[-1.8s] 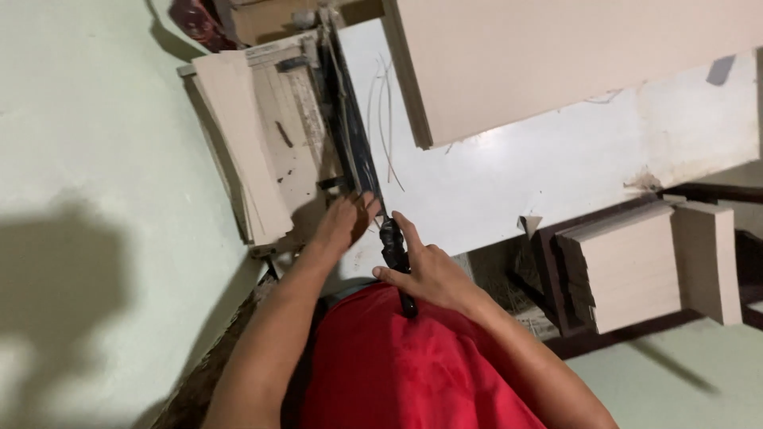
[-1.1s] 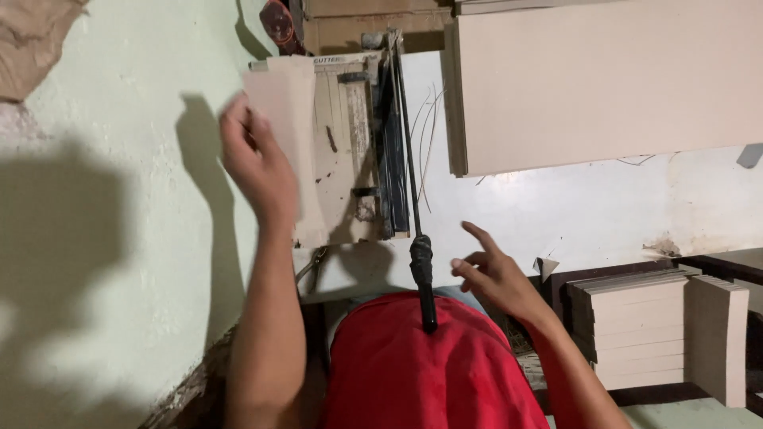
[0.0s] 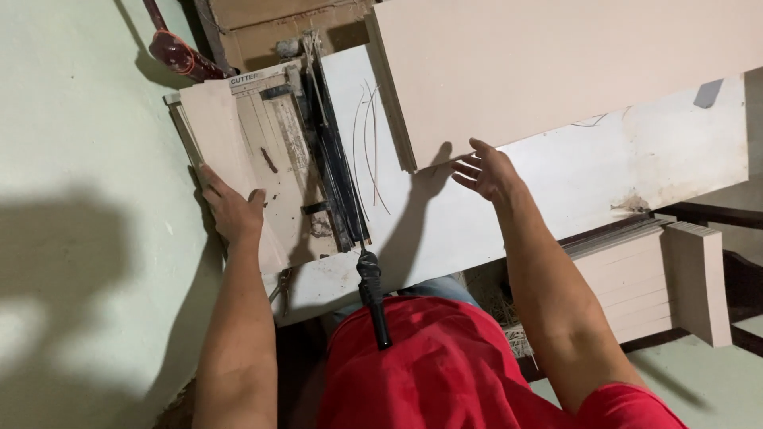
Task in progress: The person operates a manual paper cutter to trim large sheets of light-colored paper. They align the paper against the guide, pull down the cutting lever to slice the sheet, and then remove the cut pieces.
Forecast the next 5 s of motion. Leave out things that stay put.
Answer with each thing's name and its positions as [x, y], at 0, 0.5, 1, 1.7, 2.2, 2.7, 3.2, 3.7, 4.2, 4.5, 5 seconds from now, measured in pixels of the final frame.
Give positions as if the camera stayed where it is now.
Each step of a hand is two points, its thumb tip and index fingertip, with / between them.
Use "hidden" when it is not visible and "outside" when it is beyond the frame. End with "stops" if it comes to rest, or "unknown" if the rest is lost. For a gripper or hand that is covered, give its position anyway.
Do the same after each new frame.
paper cutter lever with black handle: [351, 203] [351, 203] [351, 203] [351, 203] [350, 182] [365, 200] [365, 200] [365, 200] [348, 183] [358, 202] [358, 202]
large beige paper sheet: [572, 54] [568, 62] [511, 106] [462, 118] [462, 118] [462, 118] [493, 125] [470, 120] [470, 120] [470, 120] [495, 127]
narrow beige paper strip: hidden hidden hidden hidden [330, 148] [313, 160] [268, 162] [265, 170] [265, 170] [265, 170] hidden
narrow beige paper strip: hidden hidden hidden hidden hidden hidden hidden hidden [329, 152] [337, 156] [270, 163]
left hand: [259, 192]/[201, 168] [306, 203]/[280, 169] [341, 215]/[326, 179] [354, 218]/[327, 155] [339, 209]/[327, 154] [335, 230]/[335, 238] [313, 209]/[311, 189] [345, 212]/[326, 153] [339, 208]/[327, 152] [359, 208]/[353, 211] [315, 217]/[316, 210]
right hand: [472, 140]/[479, 155] [475, 172]/[478, 179] [397, 208]/[397, 221] [373, 233]/[379, 228] [365, 279]/[374, 244] [427, 209]/[438, 210] [435, 211]/[439, 219] [386, 224]/[397, 227] [364, 276]/[376, 242] [383, 255]/[387, 240] [449, 208]/[449, 217]

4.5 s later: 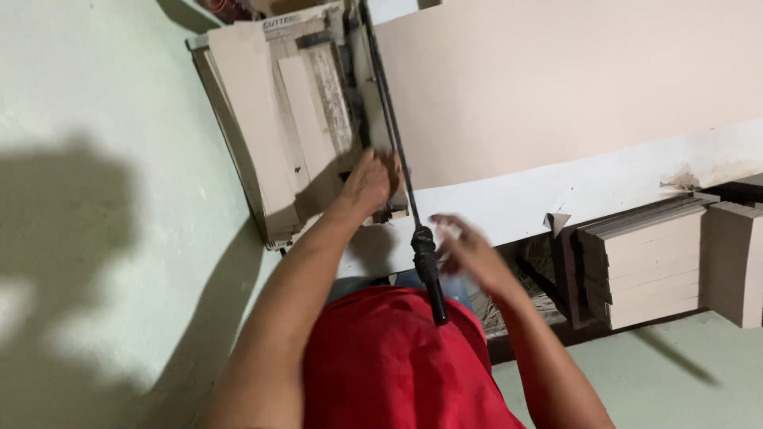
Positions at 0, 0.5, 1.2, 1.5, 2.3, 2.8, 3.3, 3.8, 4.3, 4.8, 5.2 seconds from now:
paper cutter lever with black handle: [404, 173] [404, 173] [398, 154] [395, 151] [402, 172] [402, 172] [396, 144] [404, 171] [404, 171] [403, 159] [395, 141]
large beige paper sheet: [578, 74] [571, 89] [554, 82] [554, 82] [572, 96] [562, 85] [562, 85] [562, 85] [563, 79] [566, 71] [566, 71]
narrow beige paper strip: [377, 119] [305, 124] [304, 127] [304, 127] hidden hidden hidden hidden hidden hidden hidden
narrow beige paper strip: hidden hidden hidden [375, 111] [316, 126] [315, 125] [315, 125] [315, 125] hidden hidden hidden
narrow beige paper strip: hidden hidden hidden hidden hidden hidden [378, 108] [371, 134] [317, 117] [318, 124] [318, 124]
left hand: [398, 177]/[392, 180] [354, 186]/[355, 178] [383, 175]/[370, 112] [381, 173]/[370, 110] [359, 176]/[353, 168] [384, 173]/[367, 109] [382, 177]/[370, 106] [397, 192]/[395, 186] [373, 159]/[360, 136] [380, 173]/[364, 112] [382, 174]/[369, 106]
right hand: [440, 230]/[437, 213] [497, 180]/[496, 189] [400, 269]/[421, 223] [410, 253]/[422, 216] [499, 187]/[501, 198] [467, 174]/[464, 191] [409, 252]/[417, 216] [481, 183]/[496, 184] [473, 180]/[470, 190] [411, 232]/[426, 201] [410, 250]/[419, 213]

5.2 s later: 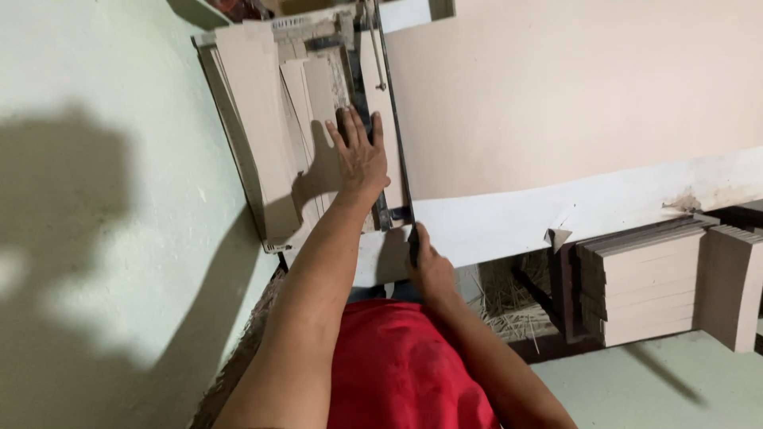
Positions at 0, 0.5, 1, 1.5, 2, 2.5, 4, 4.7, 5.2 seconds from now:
paper cutter lever with black handle: [401, 149] [407, 178] [407, 178] [407, 178] [407, 178] [405, 169] [406, 178] [397, 149] [400, 181]
large beige paper sheet: [584, 93] [584, 93] [579, 90] [592, 94] [573, 94] [574, 99] [563, 102] stops
narrow beige paper strip: [384, 117] [375, 141] [318, 130] [313, 133] [307, 128] [307, 128] hidden hidden hidden
narrow beige paper strip: hidden hidden hidden hidden hidden hidden hidden [380, 117] [350, 127]
left hand: [385, 181]/[377, 112] [377, 202]/[372, 206] [356, 209]/[358, 206] [362, 180]/[352, 159] [390, 181]/[377, 126] [388, 182]/[372, 122] [389, 173]/[379, 118] [382, 175]/[373, 111] [376, 208]/[378, 207]
right hand: [410, 259]/[421, 223] [417, 171]/[407, 159] [401, 172]/[400, 173] [523, 180]/[527, 195] [485, 185]/[478, 193] [397, 284]/[427, 231] [465, 186]/[457, 197] [408, 259]/[418, 221] [504, 182]/[519, 188]

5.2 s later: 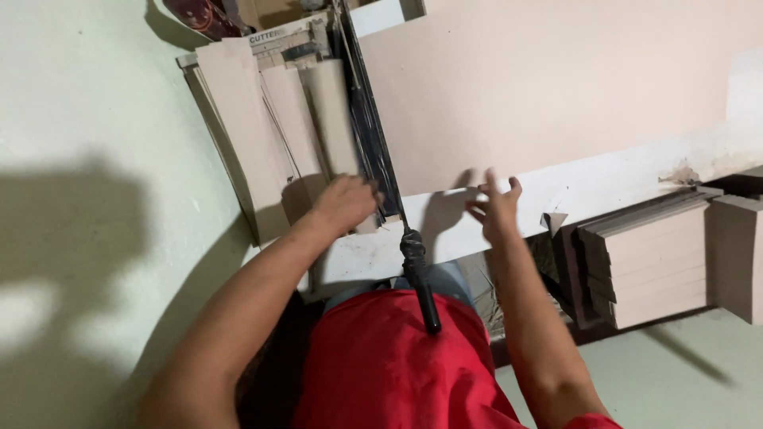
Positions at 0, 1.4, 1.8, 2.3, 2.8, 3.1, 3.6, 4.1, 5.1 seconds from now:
paper cutter lever with black handle: [389, 179] [388, 159] [387, 163] [393, 175] [393, 175] [393, 175] [390, 158] [395, 175] [395, 175]
large beige paper sheet: [554, 81] [554, 81] [554, 81] [542, 83] [502, 85] [512, 81] [512, 81] [530, 81] [498, 92]
narrow beige paper strip: [335, 131] [296, 132] [296, 132] hidden hidden hidden hidden hidden hidden
narrow beige paper strip: hidden hidden [365, 118] [307, 134] [296, 130] [296, 130] [296, 130] hidden hidden
narrow beige paper strip: hidden hidden hidden hidden hidden hidden [369, 116] [310, 135] [297, 134]
left hand: [368, 207]/[370, 205] [374, 179]/[358, 119] [377, 177]/[367, 122] [358, 210]/[356, 208] [373, 170]/[356, 118] [360, 173]/[356, 110] [376, 165]/[361, 113] [352, 207]/[350, 205] [377, 172]/[358, 124]
right hand: [488, 170]/[507, 175] [389, 266]/[410, 222] [396, 263]/[416, 220] [497, 163]/[501, 177] [460, 173]/[457, 187] [411, 235]/[425, 202] [400, 261]/[420, 223] [496, 162]/[512, 168] [462, 183]/[471, 189]

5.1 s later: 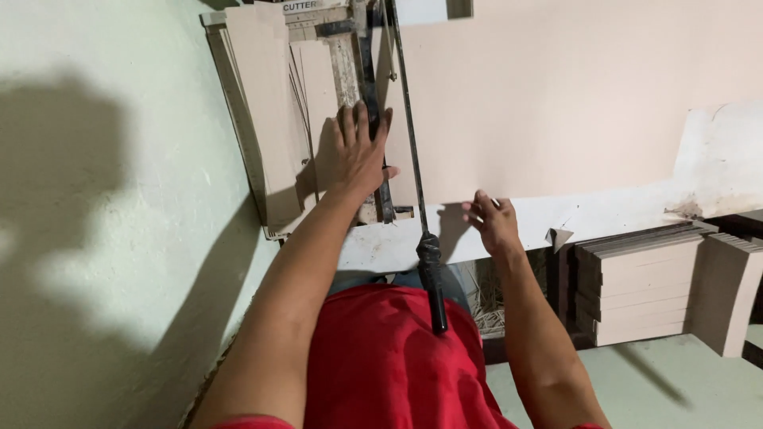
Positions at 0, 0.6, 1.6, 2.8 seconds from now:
paper cutter lever with black handle: [416, 173] [411, 153] [415, 173] [422, 177]
large beige paper sheet: [534, 105] [539, 98] [542, 121] [547, 99]
left hand: [398, 169]/[386, 116] [393, 175]/[385, 110] [359, 183]/[361, 178] [423, 159]/[397, 128]
right hand: [480, 190]/[486, 197] [405, 267]/[428, 224] [494, 199]/[491, 208] [418, 277]/[445, 230]

